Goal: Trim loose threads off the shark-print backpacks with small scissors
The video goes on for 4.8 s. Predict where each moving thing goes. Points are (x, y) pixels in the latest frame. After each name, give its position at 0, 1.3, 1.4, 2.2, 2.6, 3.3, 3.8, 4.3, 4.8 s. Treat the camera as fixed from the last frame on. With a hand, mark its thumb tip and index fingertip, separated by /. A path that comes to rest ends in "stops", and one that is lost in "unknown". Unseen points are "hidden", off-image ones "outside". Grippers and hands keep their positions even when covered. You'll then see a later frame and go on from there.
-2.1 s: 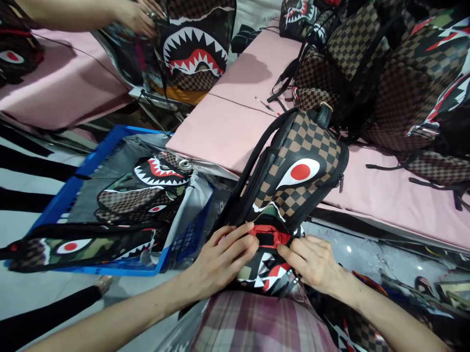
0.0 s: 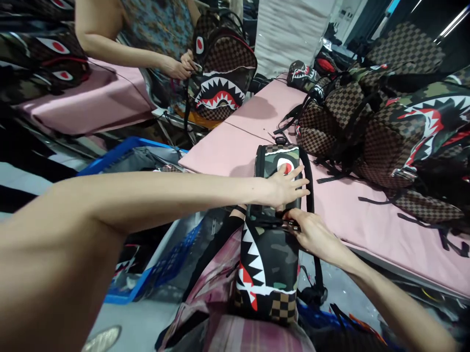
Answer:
checkered camo shark-print backpack: (273, 233) (287, 222) (288, 224) (297, 222) (296, 224) (337, 238) (341, 178) (354, 178) (360, 178)
small black thread scissors: (292, 225) hidden hidden (323, 297) (305, 251) (397, 298) (395, 232) (438, 212) (443, 178)
left hand: (279, 205)/(308, 193) (270, 247)/(271, 257) (272, 250)/(272, 260) (290, 261)/(286, 256) (294, 219)/(295, 214) (339, 189)/(324, 182) (314, 189)/(304, 185) (365, 146)/(366, 146) (387, 115)/(376, 133)
right hand: (295, 228)/(284, 225) (300, 261)/(294, 265) (301, 265)/(295, 270) (309, 271)/(303, 271) (314, 237)/(302, 229) (355, 255)/(365, 224) (374, 217)/(367, 207) (419, 195)/(400, 193) (440, 179)/(430, 170)

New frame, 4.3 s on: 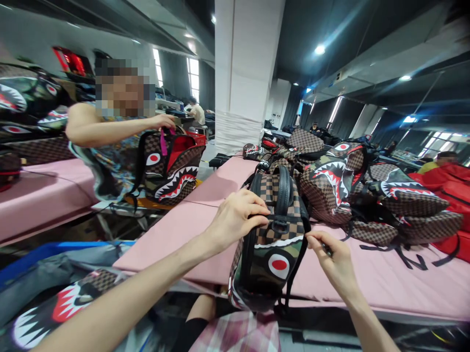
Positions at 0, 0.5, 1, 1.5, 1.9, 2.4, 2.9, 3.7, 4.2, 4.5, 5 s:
checkered camo shark-print backpack: (270, 240) (269, 240) (274, 238) (274, 238) (271, 240) (273, 240) (272, 240) (277, 240) (286, 244) (287, 245) (295, 249)
small black thread scissors: (325, 248) (314, 226) (314, 226) (310, 244) (306, 229) (294, 226) (292, 226) (328, 226) (331, 230) (331, 232) (323, 241)
left hand: (267, 217)/(268, 217) (267, 201)/(269, 209) (277, 211)/(274, 219) (275, 243)/(268, 225) (271, 217)/(271, 223) (274, 213)/(276, 221) unknown
right hand: (310, 239)/(305, 240) (311, 227)/(309, 221) (312, 228)/(311, 223) (308, 240)/(303, 223) (308, 234)/(308, 218) (299, 222)/(295, 220) (301, 223)/(296, 220) (327, 228)/(325, 221) (330, 234)/(328, 228) (331, 236)/(327, 229) (327, 245)/(322, 238)

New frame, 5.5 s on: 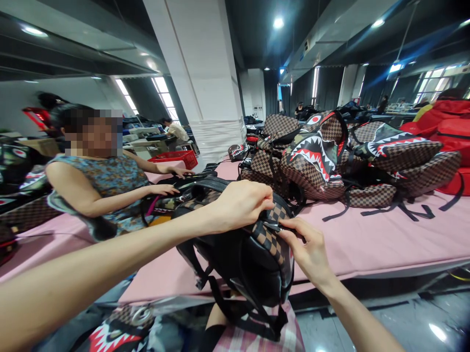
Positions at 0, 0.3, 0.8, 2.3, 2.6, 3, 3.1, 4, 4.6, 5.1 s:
checkered camo shark-print backpack: (239, 247) (238, 248) (240, 248) (236, 251) (227, 253) (223, 247) (217, 252) (195, 257) (203, 273) (229, 306)
small black thread scissors: (278, 228) (274, 228) (274, 230) (319, 217) (284, 272) (289, 197) (268, 204) hidden hidden (228, 246)
left hand: (271, 203)/(264, 209) (272, 203)/(264, 209) (276, 199)/(270, 195) (226, 161)/(234, 156) (197, 178)/(211, 190) (172, 215)/(191, 196) (181, 238)/(197, 203) (209, 221)/(219, 204) (211, 224)/(217, 217) (210, 243)/(216, 234)
right hand: (283, 230)/(278, 225) (283, 232)/(277, 228) (283, 234)/(278, 231) (315, 222)/(315, 215) (261, 268)/(267, 238) (276, 198)/(276, 194) (254, 197)/(250, 194) (231, 209)/(224, 200) (240, 216)/(230, 218) (238, 244)/(223, 240)

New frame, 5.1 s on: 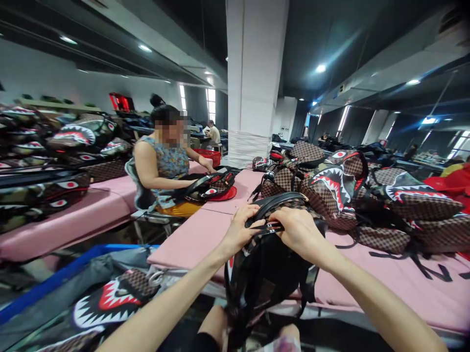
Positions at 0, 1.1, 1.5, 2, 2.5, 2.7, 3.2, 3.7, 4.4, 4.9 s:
checkered camo shark-print backpack: (270, 262) (257, 241) (260, 244) (264, 242) (266, 236) (266, 235) (262, 236) (263, 244) (266, 240) (271, 241)
small black thread scissors: (275, 226) (315, 230) (312, 230) (306, 196) (308, 206) (294, 192) (282, 189) (283, 192) (305, 201) (290, 196)
left hand: (264, 221)/(265, 217) (283, 246)/(286, 227) (291, 262)/(289, 241) (285, 246)/(284, 222) (292, 228)/(284, 202) (292, 237)/(288, 207) (262, 201)/(266, 203) (263, 207)/(262, 203) (266, 197)/(258, 205) (265, 201)/(266, 200)
right hand: (282, 226)/(271, 222) (319, 236)/(316, 229) (311, 229)/(308, 224) (293, 195)/(294, 205) (296, 196)/(291, 199) (290, 196)/(286, 188) (271, 191)/(275, 201) (271, 194)/(279, 205) (296, 208)/(300, 214) (280, 199)/(287, 207)

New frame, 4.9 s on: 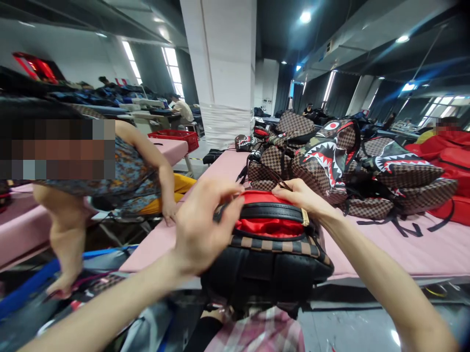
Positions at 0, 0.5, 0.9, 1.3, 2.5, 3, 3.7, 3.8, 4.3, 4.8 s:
checkered camo shark-print backpack: (264, 249) (268, 256) (276, 253) (269, 241) (258, 245) (261, 242) (256, 302) (260, 288) (260, 271) (261, 268)
small black thread scissors: (285, 185) (279, 186) (286, 180) (349, 193) (311, 225) (311, 227) (294, 238) (292, 239) (286, 244) (267, 239)
left hand: (249, 203)/(251, 198) (285, 276)/(275, 257) (290, 245)/(284, 235) (284, 190)/(264, 206) unknown
right hand: (271, 190)/(281, 200) (273, 193)/(278, 204) (278, 188)/(280, 197) (321, 190)/(314, 199) (289, 235)/(285, 223) (286, 233)/(289, 221) (285, 224)/(284, 222) (279, 231)/(279, 232) (279, 242)/(283, 234) (257, 246)/(257, 249)

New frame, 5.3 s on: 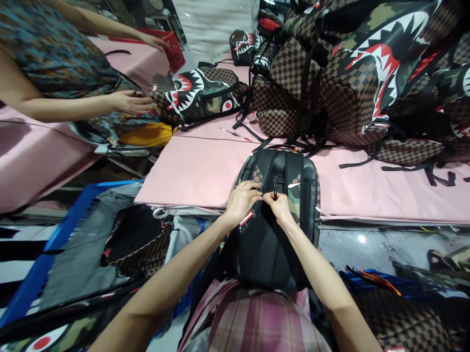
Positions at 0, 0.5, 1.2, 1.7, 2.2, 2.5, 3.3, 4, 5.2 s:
small black thread scissors: (275, 191) (273, 194) (267, 198) (266, 197) (280, 200) (272, 202) (271, 205) (261, 202) (250, 210)
left hand: (262, 196)/(263, 195) (256, 192)/(256, 198) (257, 191)/(258, 196) (258, 191)/(258, 197) (240, 201)/(238, 210) (233, 203)/(232, 201) (250, 208)/(251, 212) (227, 221)/(225, 226) (233, 220)/(234, 222)
right hand: (264, 196)/(263, 199) (263, 196)/(263, 196) (270, 200)/(272, 200) (269, 200)/(271, 201) (285, 203)/(284, 199) (275, 205)/(276, 198) (263, 206)/(267, 200) (257, 203)/(259, 209) (253, 210)/(250, 206)

